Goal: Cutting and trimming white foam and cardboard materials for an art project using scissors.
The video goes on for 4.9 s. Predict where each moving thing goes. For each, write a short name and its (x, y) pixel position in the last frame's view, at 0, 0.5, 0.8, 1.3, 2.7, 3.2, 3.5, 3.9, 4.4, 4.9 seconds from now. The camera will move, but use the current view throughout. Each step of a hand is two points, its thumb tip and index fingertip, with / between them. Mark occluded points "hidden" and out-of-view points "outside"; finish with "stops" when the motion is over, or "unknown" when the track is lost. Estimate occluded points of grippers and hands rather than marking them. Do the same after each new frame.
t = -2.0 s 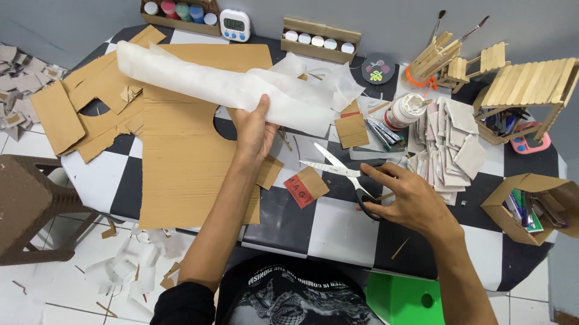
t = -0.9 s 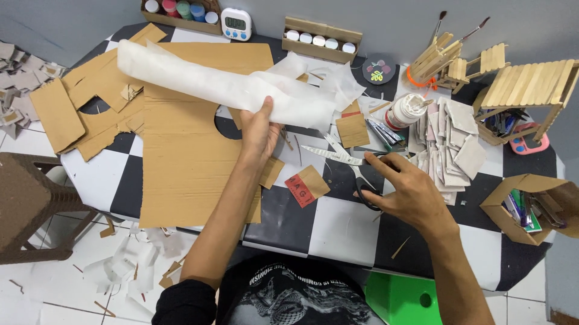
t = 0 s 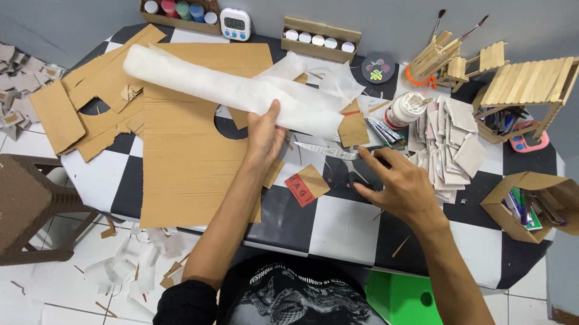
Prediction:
white foam sheet: (235, 91) (245, 95) (246, 96) (248, 97) (258, 98) (270, 110) (270, 106) (277, 108) (325, 99) (306, 116)
black-handled scissors: (349, 159) (341, 158) (340, 160) (343, 161) (393, 122) (402, 112) (394, 129) (400, 109) (448, 71) (415, 73)
left hand: (278, 96)/(266, 94) (288, 102)/(278, 101) (291, 104)/(281, 106) (295, 106)/(282, 104) (293, 96)/(295, 95) (308, 107)/(307, 98) (303, 100)/(300, 92) (308, 102)/(313, 91) (361, 74)/(341, 44) (351, 88)/(343, 71)
right hand: (354, 184)/(359, 151) (348, 181)/(350, 151) (348, 182)/(348, 154) (350, 180)/(350, 155) (357, 156)/(379, 130) (370, 110)/(390, 107) (355, 116)/(376, 118) (357, 99)/(388, 96) (397, 80)/(426, 50) (379, 90)/(396, 73)

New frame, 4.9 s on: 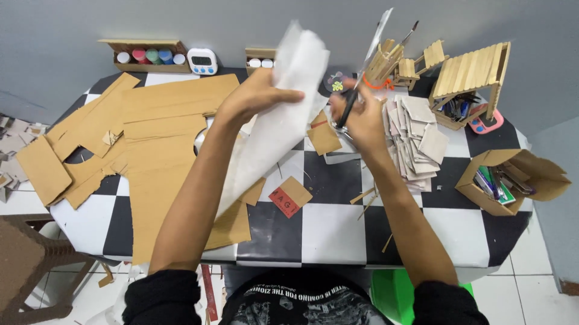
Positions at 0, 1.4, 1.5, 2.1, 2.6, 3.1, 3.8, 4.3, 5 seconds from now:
white foam sheet: (271, 131) (278, 110) (274, 112) (278, 149) (283, 156) (280, 163) (276, 166) (283, 178) (288, 176)
black-handled scissors: (359, 79) hidden hidden (254, 111) stops
left hand: (305, 100)/(298, 87) (240, 35)/(235, 32) (238, 44)/(233, 39) (246, 103)/(230, 106) (239, 106)/(234, 107) (243, 104)/(236, 108) (248, 108)/(238, 113) (232, 110)/(243, 129) (226, 108)/(232, 122)
right hand: (330, 98)/(343, 82) (300, 98)/(296, 89) (288, 134)/(302, 102) (299, 161)/(298, 151) (313, 161)/(306, 164) (297, 156)/(298, 151) (293, 149)/(294, 140) (255, 136)/(262, 123) (290, 122)/(286, 114)

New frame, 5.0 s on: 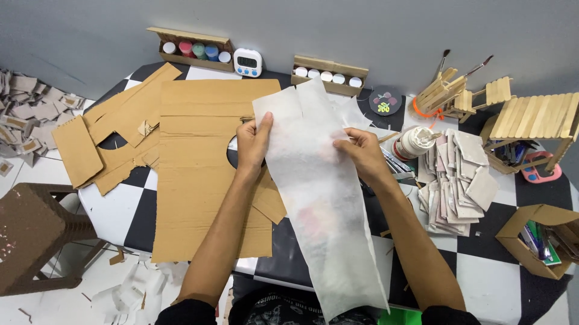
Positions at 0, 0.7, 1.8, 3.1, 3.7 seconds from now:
white foam sheet: (321, 199) (294, 201) (267, 203) (286, 210) (287, 212)
small brown cardboard square: (364, 161) (364, 161) (362, 155) (296, 140) (303, 149)
left hand: (267, 117)/(270, 132) (255, 112)/(256, 125) (244, 111)/(247, 117) (308, 127)/(304, 125) (311, 130)/(307, 128)
right hand: (333, 143)/(330, 134) (327, 169)/(326, 162) (365, 147)/(365, 145) (311, 114)/(316, 112) (318, 116)/(321, 112)

